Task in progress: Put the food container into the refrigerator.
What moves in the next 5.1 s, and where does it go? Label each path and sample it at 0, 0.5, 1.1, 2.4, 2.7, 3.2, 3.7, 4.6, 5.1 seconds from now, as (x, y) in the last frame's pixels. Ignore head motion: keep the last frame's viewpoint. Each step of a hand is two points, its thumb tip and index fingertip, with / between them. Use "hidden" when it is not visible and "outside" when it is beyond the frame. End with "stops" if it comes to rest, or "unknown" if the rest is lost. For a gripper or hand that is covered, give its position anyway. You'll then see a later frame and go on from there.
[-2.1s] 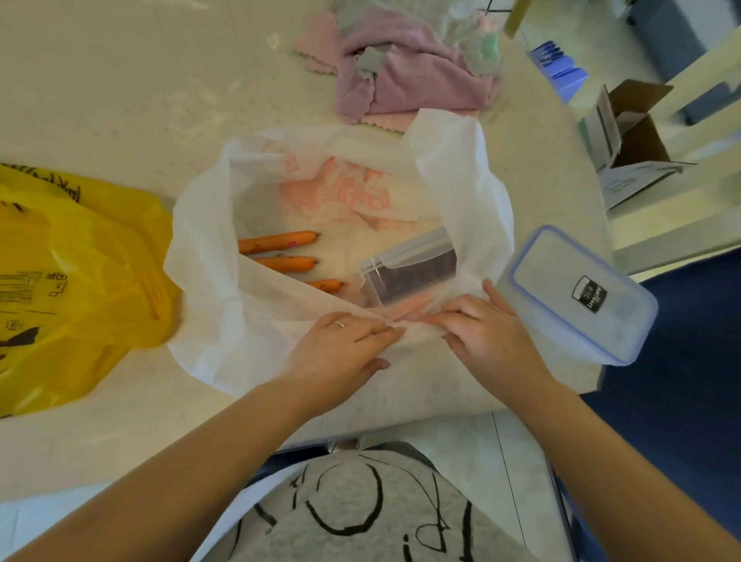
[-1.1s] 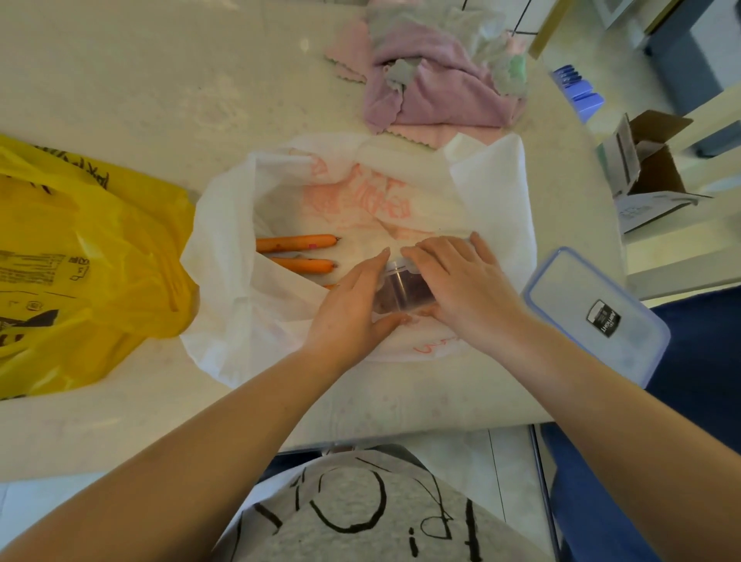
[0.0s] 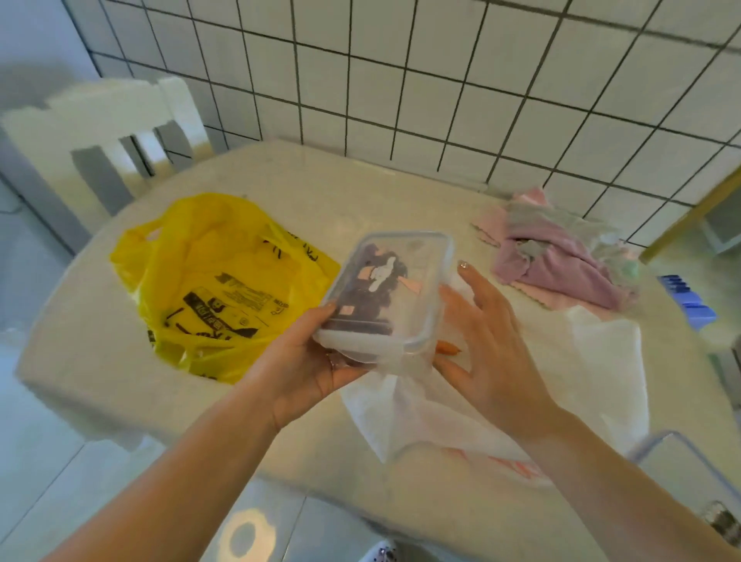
clear lidded food container with dark fruit: (387, 299) outside outside outside outside outside outside outside outside
left hand: (343, 310)/(362, 309) outside unknown
right hand: (426, 344)/(436, 284) outside outside outside outside outside outside outside outside

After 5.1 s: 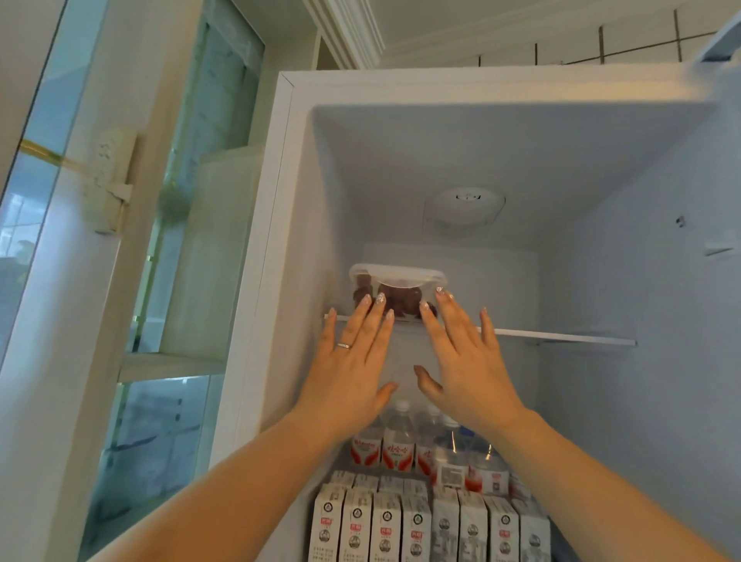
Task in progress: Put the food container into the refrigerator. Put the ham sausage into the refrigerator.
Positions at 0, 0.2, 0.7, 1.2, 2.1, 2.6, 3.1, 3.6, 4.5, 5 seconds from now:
clear lidded food container with dark fruit: (397, 291) (395, 294) (383, 296) (376, 297) hidden hidden hidden hidden hidden hidden
left hand: (396, 386)/(384, 312) (402, 375)/(385, 306) (397, 362)/(374, 302) (389, 388)/(369, 321) unknown
right hand: (417, 371)/(427, 306) (415, 375)/(425, 311) (393, 357)/(403, 301) (413, 384)/(419, 328) unknown

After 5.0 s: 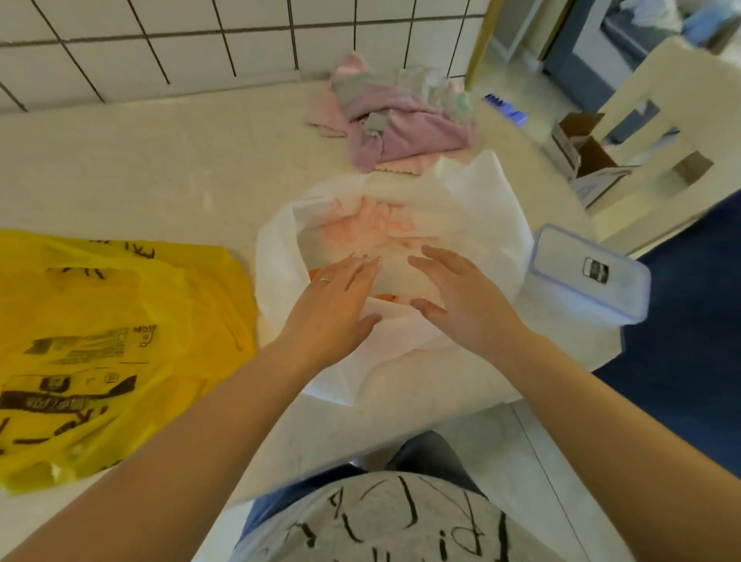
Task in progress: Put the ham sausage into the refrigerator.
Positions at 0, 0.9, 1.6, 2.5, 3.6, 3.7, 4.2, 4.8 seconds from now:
pair of orange ham sausages: (315, 275) (315, 275) (342, 274) (341, 273) (210, 413) (141, 512) hidden hidden
pair of orange ham sausages: (387, 298) (387, 298) (362, 303) (388, 282) (286, 326) (224, 403) hidden hidden
left hand: (378, 315)/(376, 256) (372, 325)/(371, 301) (328, 288)/(324, 262) (334, 290)/(324, 281) (210, 383)/(207, 372) (134, 486)/(135, 461) unknown
right hand: (412, 299)/(409, 254) (391, 316)/(368, 312) (371, 321)/(356, 298) (399, 296)/(396, 280) (257, 325)/(240, 325) (195, 396)/(174, 394) unknown

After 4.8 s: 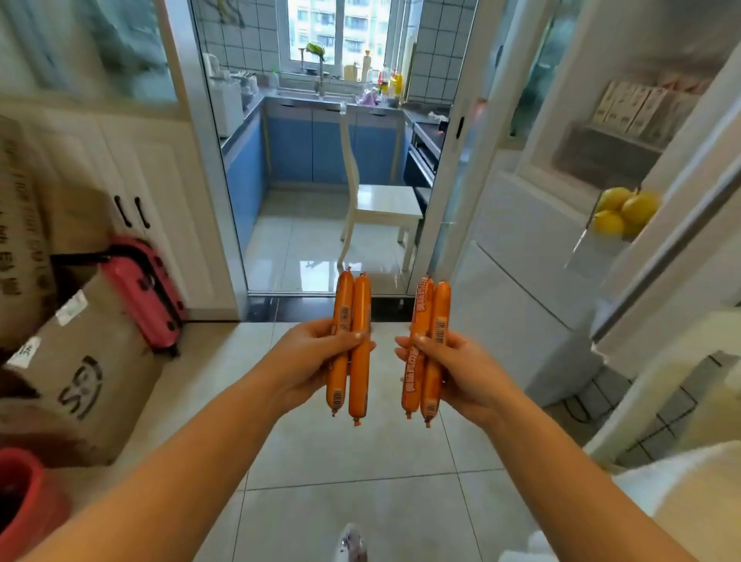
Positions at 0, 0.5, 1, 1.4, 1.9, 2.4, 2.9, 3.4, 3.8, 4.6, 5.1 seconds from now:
pair of orange ham sausages: (350, 345) (378, 207) (445, 149) (514, 129) (614, 95) (674, 123) (684, 144) (659, 137) (659, 141) stops
pair of orange ham sausages: (426, 349) (430, 208) (485, 158) (566, 130) (663, 101) (711, 106) (713, 121) (684, 137) (687, 140) (670, 145) (670, 138)
left hand: (360, 329)/(361, 320) (386, 195)/(386, 194) (451, 143)/(453, 144) (520, 125)/(520, 122) (613, 98)/(615, 89) (656, 124)/(667, 120) (671, 143)/(684, 138) (649, 139)/(669, 123) (650, 137)/(670, 127) (638, 137)/(665, 111) (643, 136)/(656, 134)
right hand: (417, 333)/(416, 324) (423, 196)/(422, 196) (481, 149)/(481, 148) (555, 119)/(563, 121) (650, 94)/(654, 95) (696, 104)/(699, 102) (696, 127)/(700, 125) (676, 137)/(682, 134) (676, 140)/(688, 135) (672, 142)/(681, 133) (664, 138)/(672, 143)

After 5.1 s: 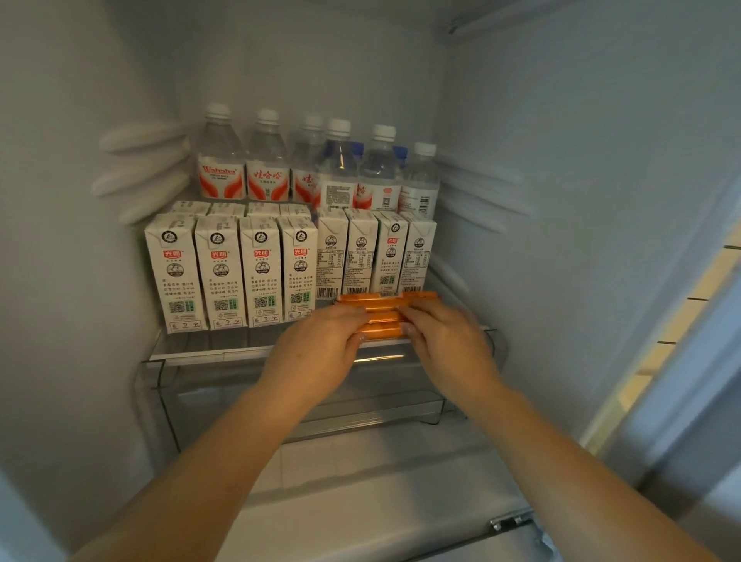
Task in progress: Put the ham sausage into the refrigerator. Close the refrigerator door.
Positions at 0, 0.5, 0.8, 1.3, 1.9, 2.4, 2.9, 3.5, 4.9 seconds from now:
white refrigerator door: (689, 440) (689, 440) (689, 440) (689, 440) (689, 440) (689, 440) hidden outside (666, 198)
left hand: (364, 333)/(376, 316) (385, 335)/(363, 289) (385, 331)/(364, 285) (337, 341)/(330, 301) outside unknown
right hand: (405, 323)/(399, 313) (393, 326)/(409, 289) (397, 319)/(410, 285) (403, 317)/(411, 287) outside/(631, 466) unknown

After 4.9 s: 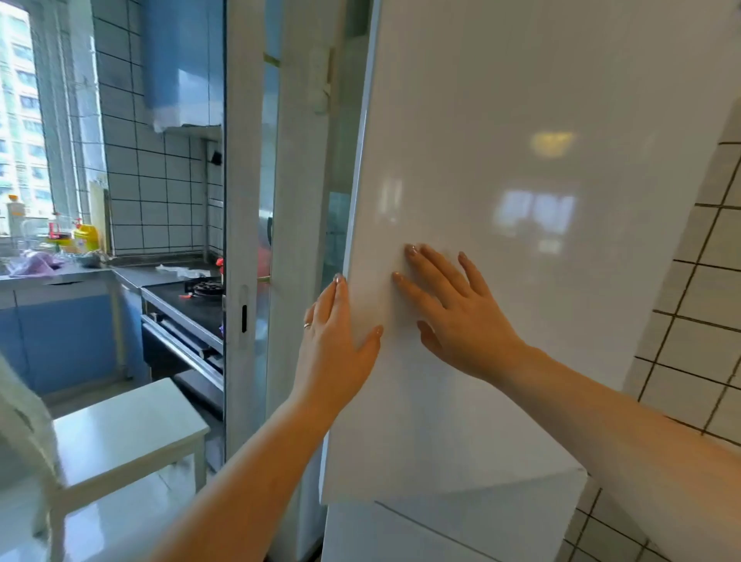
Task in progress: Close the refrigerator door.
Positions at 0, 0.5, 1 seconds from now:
white refrigerator door: (521, 243) (487, 235) (486, 238)
left hand: (379, 322)/(341, 270) (372, 283)/(343, 243) (383, 271)/(362, 240)
right hand: (426, 316)/(402, 269) (400, 287)/(387, 252) (404, 280)/(397, 248)

